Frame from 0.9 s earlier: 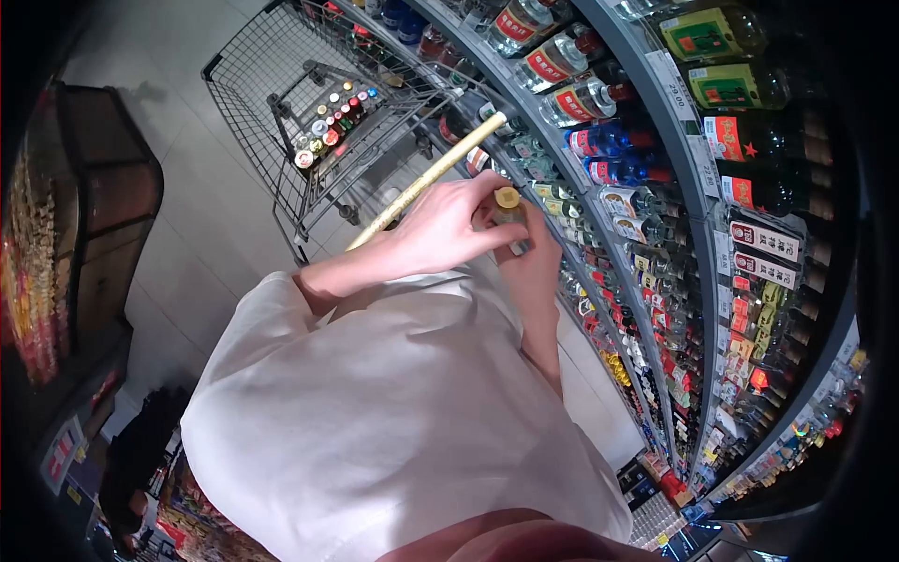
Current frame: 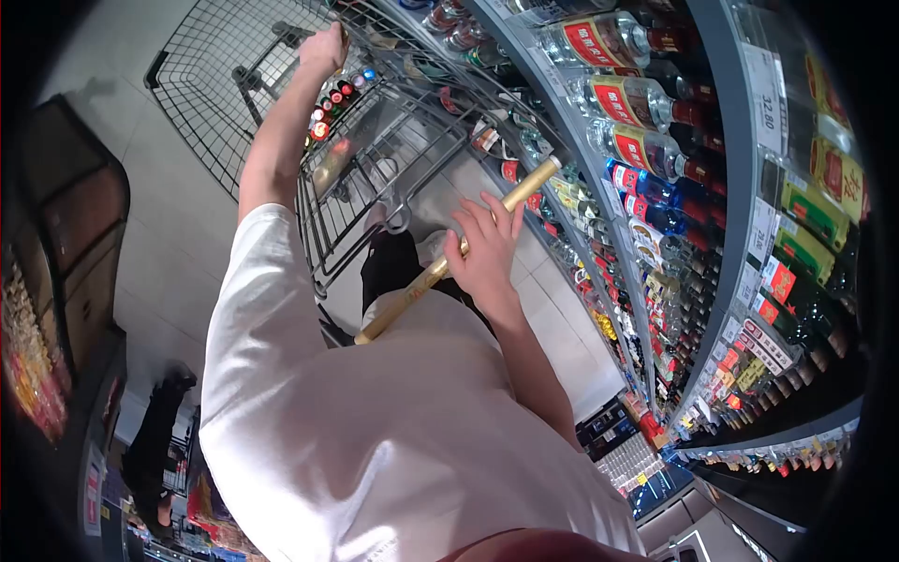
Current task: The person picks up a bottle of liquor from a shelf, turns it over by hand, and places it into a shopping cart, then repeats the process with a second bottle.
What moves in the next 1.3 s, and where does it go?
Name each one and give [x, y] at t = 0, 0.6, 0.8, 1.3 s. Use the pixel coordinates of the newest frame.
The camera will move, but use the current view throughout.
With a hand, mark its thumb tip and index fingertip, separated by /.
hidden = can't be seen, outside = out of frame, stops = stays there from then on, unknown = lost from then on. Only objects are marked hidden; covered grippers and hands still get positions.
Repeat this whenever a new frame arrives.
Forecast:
left hand: [348, 38]/[334, 33] [351, 53]/[350, 48] [353, 61]/[352, 48] [350, 66]/[347, 54]

